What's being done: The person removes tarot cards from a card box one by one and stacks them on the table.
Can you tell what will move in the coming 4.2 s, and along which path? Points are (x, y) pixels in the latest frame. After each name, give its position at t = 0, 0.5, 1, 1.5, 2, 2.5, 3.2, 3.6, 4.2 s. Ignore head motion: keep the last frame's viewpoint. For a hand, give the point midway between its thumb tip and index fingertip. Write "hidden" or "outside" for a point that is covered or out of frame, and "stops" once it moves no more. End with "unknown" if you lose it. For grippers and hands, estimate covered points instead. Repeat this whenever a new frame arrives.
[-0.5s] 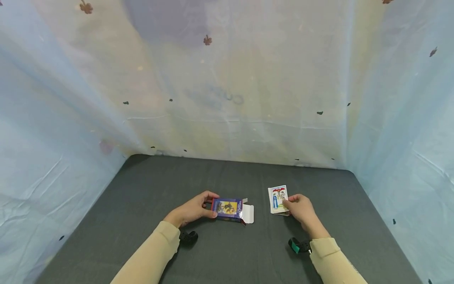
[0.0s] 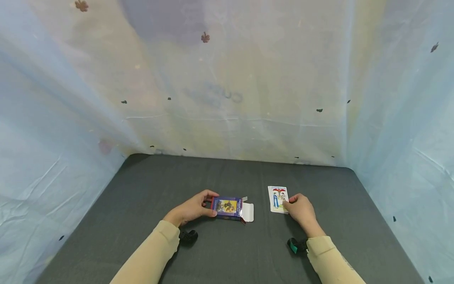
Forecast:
right hand: (285, 204) (285, 205) (285, 205) (283, 199) (256, 203) (245, 208) (241, 211) (243, 215) (244, 213)

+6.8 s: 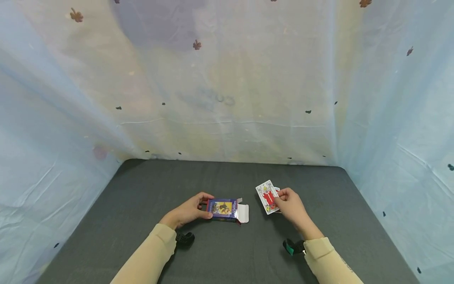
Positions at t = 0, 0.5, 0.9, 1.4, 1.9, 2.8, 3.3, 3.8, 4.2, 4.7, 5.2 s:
right hand: (273, 199) (278, 198) (278, 197) (278, 200) (278, 203) (278, 204) (278, 204) (281, 198) (257, 199) (239, 209) (237, 213)

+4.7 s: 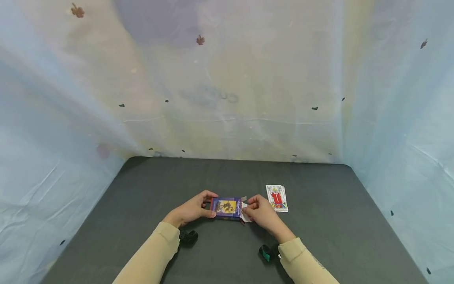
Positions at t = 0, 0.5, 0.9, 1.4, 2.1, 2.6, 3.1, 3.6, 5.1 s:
yellow tarot card with red and gray figure: hidden hidden hidden (242, 208) (248, 205) (245, 207) (262, 200) (280, 201) (277, 195)
right hand: (243, 208) (241, 212) (242, 215) (241, 213) (254, 204) (247, 207) (268, 200) (284, 192) (279, 186)

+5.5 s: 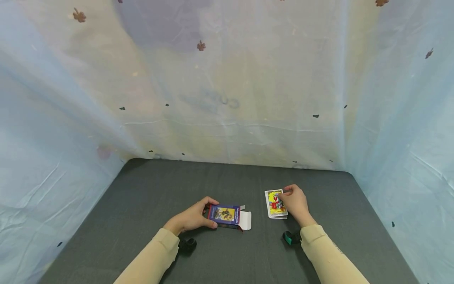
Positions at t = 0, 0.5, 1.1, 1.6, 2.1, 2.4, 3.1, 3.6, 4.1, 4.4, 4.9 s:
yellow and white tarot card with jester: hidden hidden hidden hidden hidden hidden (240, 208) (246, 213) (260, 205) (265, 204) (271, 200)
right hand: (280, 193) (280, 198) (280, 197) (270, 193) (246, 204) (238, 210) (235, 213) (248, 208) (267, 200) (273, 199) (277, 196)

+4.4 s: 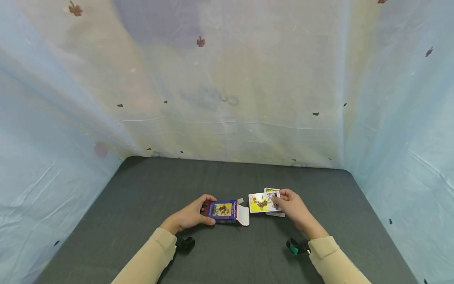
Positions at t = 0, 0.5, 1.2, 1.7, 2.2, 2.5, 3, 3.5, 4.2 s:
yellow and white tarot card with jester: (265, 202) (270, 198) (272, 194) (274, 194) (275, 194) (275, 196) (275, 201) (274, 201) (272, 196)
right hand: (272, 197) (276, 194) (279, 197) (279, 195) (278, 197) (278, 199) (280, 205) (280, 204) (273, 195)

